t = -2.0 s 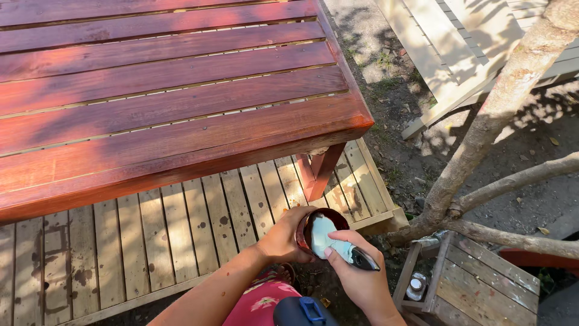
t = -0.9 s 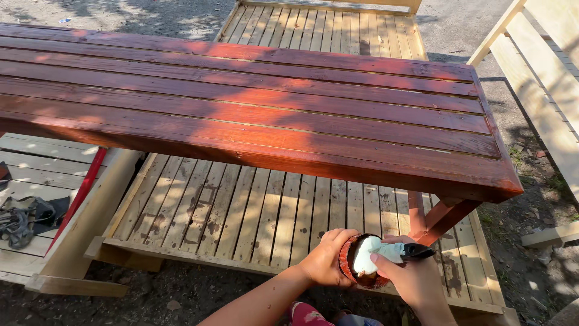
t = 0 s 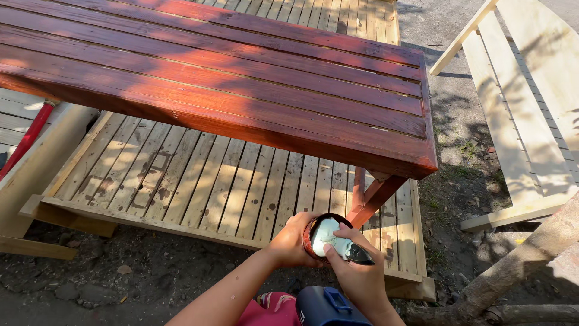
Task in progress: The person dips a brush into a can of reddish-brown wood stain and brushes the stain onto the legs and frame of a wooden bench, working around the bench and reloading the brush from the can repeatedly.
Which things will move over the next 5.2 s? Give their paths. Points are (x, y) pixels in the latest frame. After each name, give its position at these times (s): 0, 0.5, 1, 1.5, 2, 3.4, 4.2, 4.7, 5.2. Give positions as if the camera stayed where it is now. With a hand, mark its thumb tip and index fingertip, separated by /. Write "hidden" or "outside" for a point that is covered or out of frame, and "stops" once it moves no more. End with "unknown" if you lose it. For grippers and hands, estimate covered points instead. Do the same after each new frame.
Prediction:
reddish-brown stain container: (322, 237) (327, 211) (302, 213) (299, 212) (293, 204) (289, 188) (287, 200) (286, 204) (291, 201)
cloth-wrapped paintbrush with black handle: (340, 244) (351, 224) (342, 192) (337, 174) (331, 169) (316, 189) (298, 202) (294, 200) (298, 205)
left hand: (321, 266)/(321, 215) (328, 233)/(321, 194) (302, 231)/(296, 200) (299, 229)/(292, 199) (294, 220)/(285, 192) (287, 199)/(290, 177) (285, 213)/(288, 189) (286, 214)/(288, 194) (289, 215)/(292, 193)
right hand: (327, 247)/(334, 233) (348, 234)/(347, 223) (345, 205)/(338, 194) (334, 189)/(333, 176) (331, 180)/(328, 170) (318, 199)/(312, 189) (292, 197)/(297, 201) (286, 200)/(293, 198) (291, 209)/(296, 202)

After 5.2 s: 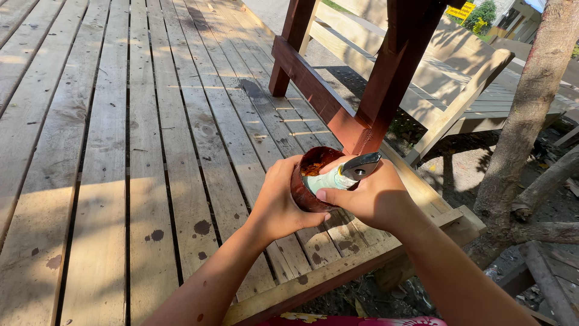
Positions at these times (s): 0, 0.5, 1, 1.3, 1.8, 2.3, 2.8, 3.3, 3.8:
reddish-brown stain container: (316, 181) (316, 185) (311, 177) (307, 174) (305, 174) (305, 170) (306, 172) (306, 170) (301, 166)
cloth-wrapped paintbrush with black handle: (340, 176) (353, 179) (359, 171) (375, 128) (346, 105) (343, 79) (361, 72) (372, 75) (321, 107)
left hand: (323, 217)/(309, 160) (326, 220)/(310, 160) (325, 208)/(307, 157) (320, 201)/(294, 154) (317, 202)/(291, 156) (319, 200)/(295, 153) (320, 200)/(294, 151) (318, 202)/(292, 154) (315, 196)/(283, 148)
right hand: (326, 196)/(328, 176) (339, 190)/(347, 168) (347, 183)/(354, 159) (362, 141)/(374, 114) (341, 126)/(342, 116) (338, 101)/(336, 88) (349, 76)/(370, 66) (359, 76)/(380, 79) (336, 107)/(335, 99)

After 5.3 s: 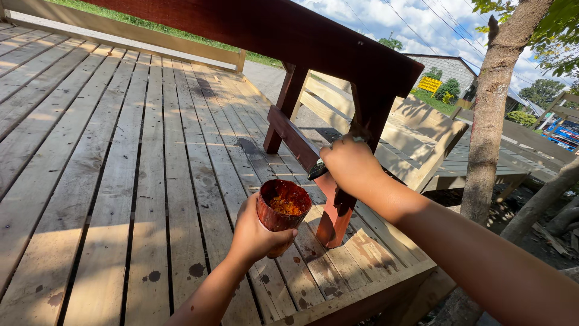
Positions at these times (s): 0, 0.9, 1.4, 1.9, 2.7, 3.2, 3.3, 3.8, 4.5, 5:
reddish-brown stain container: (283, 208) (288, 232) (298, 226) (305, 246) (302, 234) (299, 229) (300, 229) (298, 227) (295, 224) (269, 205)
cloth-wrapped paintbrush with black handle: (330, 157) (326, 188) (319, 211) (319, 234) (390, 200) (385, 200) (378, 208) (376, 189) (372, 202) (323, 234)
left hand: (294, 233)/(269, 194) (301, 254)/(287, 206) (305, 260)/(298, 205) (309, 276)/(307, 218) (306, 259)/(297, 216) (306, 254)/(294, 213) (306, 254)/(295, 213) (305, 251)/(290, 211) (303, 247)/(286, 206) (284, 220)/(261, 187)
right hand: (334, 163)/(331, 155) (320, 191)/(321, 189) (307, 229)/(308, 217) (307, 249)/(307, 236) (395, 206)/(399, 194) (391, 206)/(392, 192) (379, 212)/(379, 198) (373, 198)/(372, 184) (372, 213)/(369, 199) (327, 250)/(319, 239)

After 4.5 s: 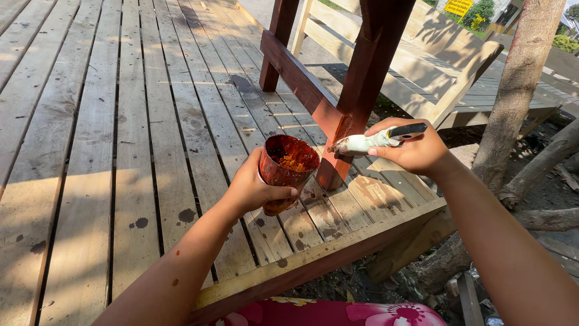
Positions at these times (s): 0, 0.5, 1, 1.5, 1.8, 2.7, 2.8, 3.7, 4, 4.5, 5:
reddish-brown stain container: (287, 168) (255, 148) (239, 144) (238, 142) (240, 142) (248, 145) (250, 145) (239, 138) (240, 139) (252, 144) (251, 143)
cloth-wrapped paintbrush with black handle: (375, 140) (318, 178) (306, 161) (284, 163) (305, 149) (316, 158) (325, 139) (311, 170) (300, 173) (374, 201) (377, 158)
left hand: (295, 192)/(277, 149) (271, 163)/(246, 127) (262, 155)/(233, 120) (261, 152)/(231, 118) (262, 152)/(233, 120) (267, 157)/(238, 124) (268, 157)/(238, 128) (259, 151)/(230, 119) (259, 152)/(230, 120) (265, 161)/(241, 130) (264, 159)/(240, 129)
right hand: (374, 153)/(371, 138) (323, 194)/(313, 183) (299, 180)/(296, 171) (290, 172)/(293, 162) (306, 154)/(311, 141) (312, 156)/(320, 148) (318, 149)/(328, 146) (300, 188)/(299, 182) (304, 183)/(297, 170) (388, 199)/(386, 196) (386, 150)/(388, 148)

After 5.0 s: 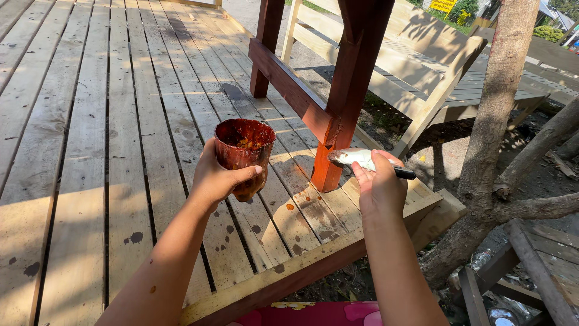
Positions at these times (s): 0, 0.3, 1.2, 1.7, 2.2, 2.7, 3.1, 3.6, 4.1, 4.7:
reddish-brown stain container: (243, 154) (243, 153) (245, 153) (247, 155) (251, 159) (281, 179) (292, 179) (286, 182) (264, 166) (236, 153)
cloth-wrapped paintbrush with black handle: (369, 161) (372, 155) (330, 178) (332, 174) (340, 166) (295, 151) (300, 164) (299, 181) (292, 145) (325, 138)
left hand: (257, 169)/(232, 140) (257, 170)/(231, 139) (259, 169)/(231, 140) (259, 170)/(233, 140) (263, 176)/(236, 143) (278, 206)/(275, 158) (287, 210)/(283, 155) (291, 213)/(288, 159) (271, 188)/(257, 145) (248, 172)/(223, 142)
right hand: (377, 152)/(379, 150) (381, 162)/(387, 155) (323, 190)/(327, 182) (325, 189)/(326, 175) (333, 176)/(334, 163) (299, 161)/(287, 149) (308, 175)/(293, 167) (300, 194)/(283, 180) (293, 155)/(285, 141) (342, 159)/(323, 151)

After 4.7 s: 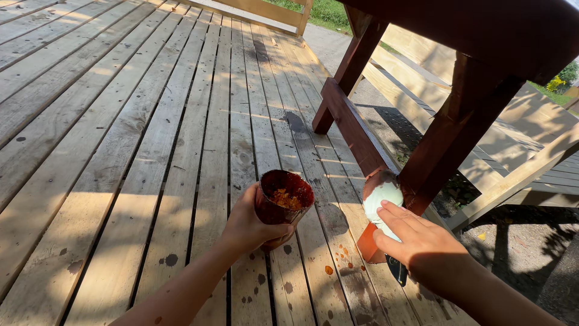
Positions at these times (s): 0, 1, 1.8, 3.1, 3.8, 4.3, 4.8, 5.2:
reddish-brown stain container: (282, 203) (268, 197) (269, 198) (260, 196) (259, 193) (262, 193) stops
cloth-wrapped paintbrush with black handle: (385, 217) (321, 104) (318, 95) (373, 189) (369, 218) (373, 227) (335, 135) (316, 99)
left hand: (289, 229)/(272, 187) (267, 224)/(251, 180) (268, 223)/(250, 183) (259, 223)/(245, 180) (260, 223)/(247, 183) (262, 224)/(247, 181) (263, 222)/(247, 177) (264, 221)/(251, 181)
right hand: (401, 248)/(380, 232) (305, 117)/(302, 115) (302, 104)/(300, 104) (367, 221)/(358, 209) (360, 255)/(350, 239) (378, 267)/(362, 249) (320, 156)/(315, 151) (303, 114)/(302, 113)

